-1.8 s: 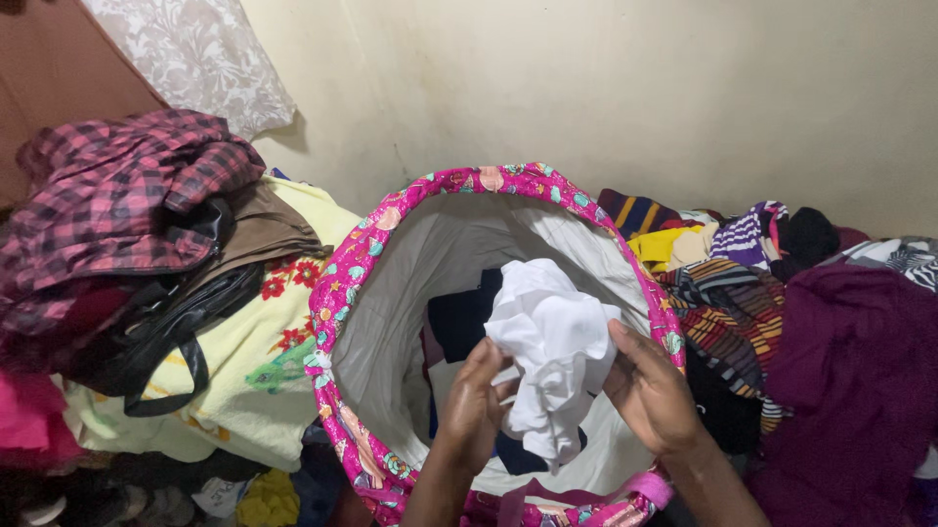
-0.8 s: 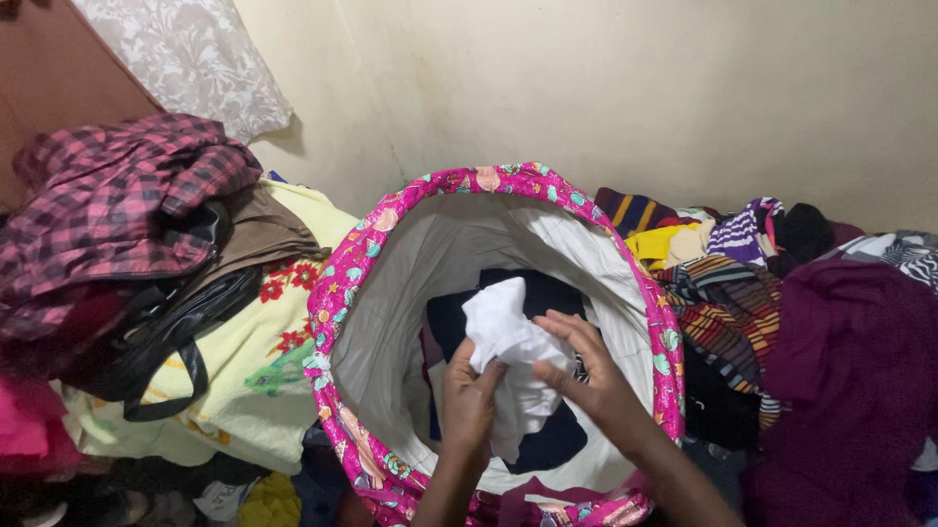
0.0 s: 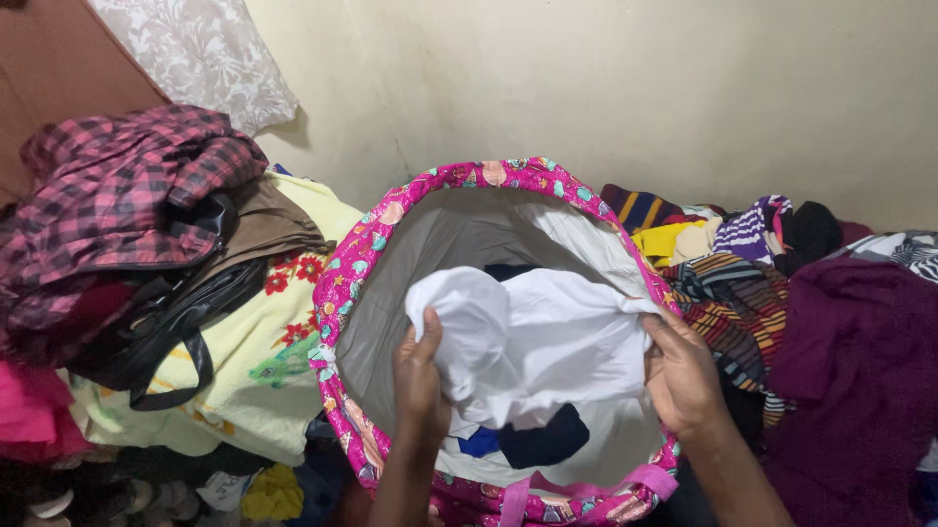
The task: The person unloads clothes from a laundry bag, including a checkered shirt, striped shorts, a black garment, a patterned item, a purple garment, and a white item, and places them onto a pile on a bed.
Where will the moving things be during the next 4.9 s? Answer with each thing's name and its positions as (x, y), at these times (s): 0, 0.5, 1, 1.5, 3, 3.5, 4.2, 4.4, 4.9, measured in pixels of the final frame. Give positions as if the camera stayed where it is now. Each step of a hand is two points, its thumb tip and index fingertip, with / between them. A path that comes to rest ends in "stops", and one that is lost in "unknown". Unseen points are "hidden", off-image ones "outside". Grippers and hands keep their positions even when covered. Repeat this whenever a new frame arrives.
white garment: (531, 344) (514, 380) (523, 378) (520, 380) (562, 348) (566, 392) (533, 406) (550, 408) (537, 372)
left hand: (432, 314)/(453, 306) (410, 304)/(430, 299) (432, 312)/(450, 312) (423, 307)/(443, 302) (538, 436)/(486, 333) (524, 387)/(505, 303) (525, 381)/(519, 327) (510, 358)/(503, 333) (431, 333)/(443, 317)
right hand: (648, 318)/(631, 302) (651, 316)/(629, 304) (646, 311)/(624, 296) (635, 317)/(612, 295) (657, 302)/(577, 300) (611, 316)/(587, 343) (541, 366)/(535, 358) (554, 359)/(542, 358) (639, 324)/(624, 315)

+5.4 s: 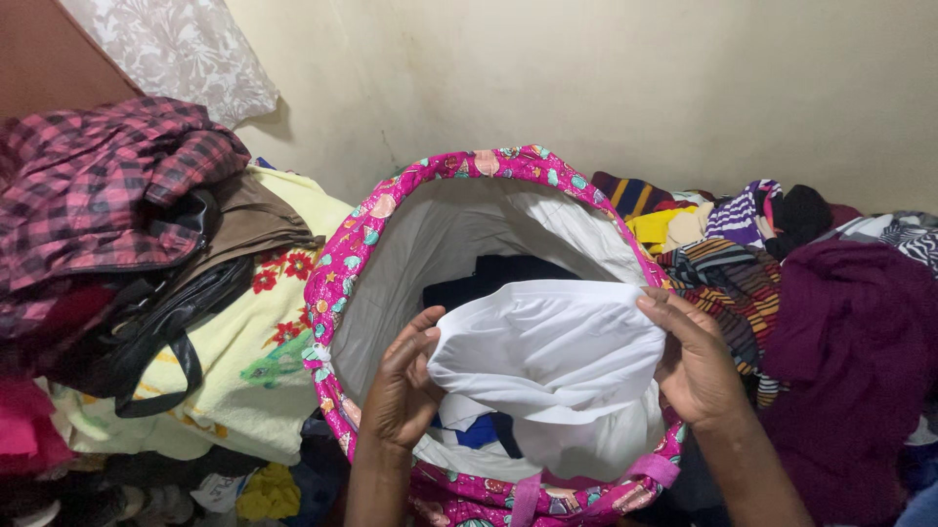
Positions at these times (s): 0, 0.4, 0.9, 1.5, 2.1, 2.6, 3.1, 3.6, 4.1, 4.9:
white garment: (547, 356) (539, 352) (535, 350) (536, 357) (530, 352) (529, 355) (524, 360) (544, 369) (560, 368) (661, 323)
left hand: (432, 334)/(441, 313) (423, 332)/(435, 311) (425, 324)/(433, 307) (432, 321)/(440, 305) (412, 321)/(416, 303) (400, 322)/(407, 300) (406, 320)/(410, 299) (530, 343)/(525, 311) (551, 403)/(551, 366) (637, 302)/(628, 244)
right hand: (650, 305)/(640, 295) (649, 304)/(634, 293) (633, 306)/(619, 282) (628, 318)/(625, 287) (636, 316)/(636, 285) (642, 308)/(639, 293) (641, 307)/(637, 306) (551, 350)/(543, 323) (583, 390)/(565, 333) (693, 431)/(713, 373)

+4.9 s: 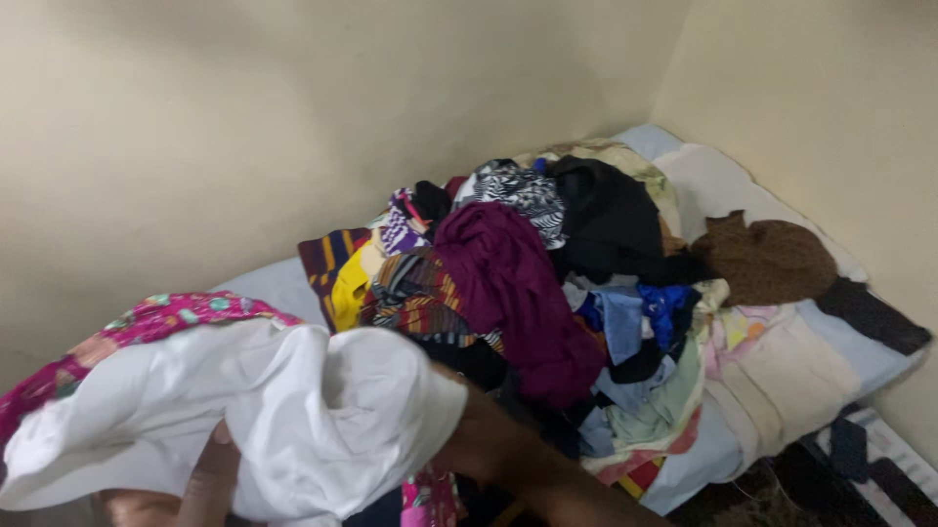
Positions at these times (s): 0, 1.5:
white garment: (256, 422) (683, 196)
left hand: (218, 424)/(179, 376) (442, 423)/(442, 395)
right hand: (404, 442)/(385, 386) (610, 265)/(605, 254)

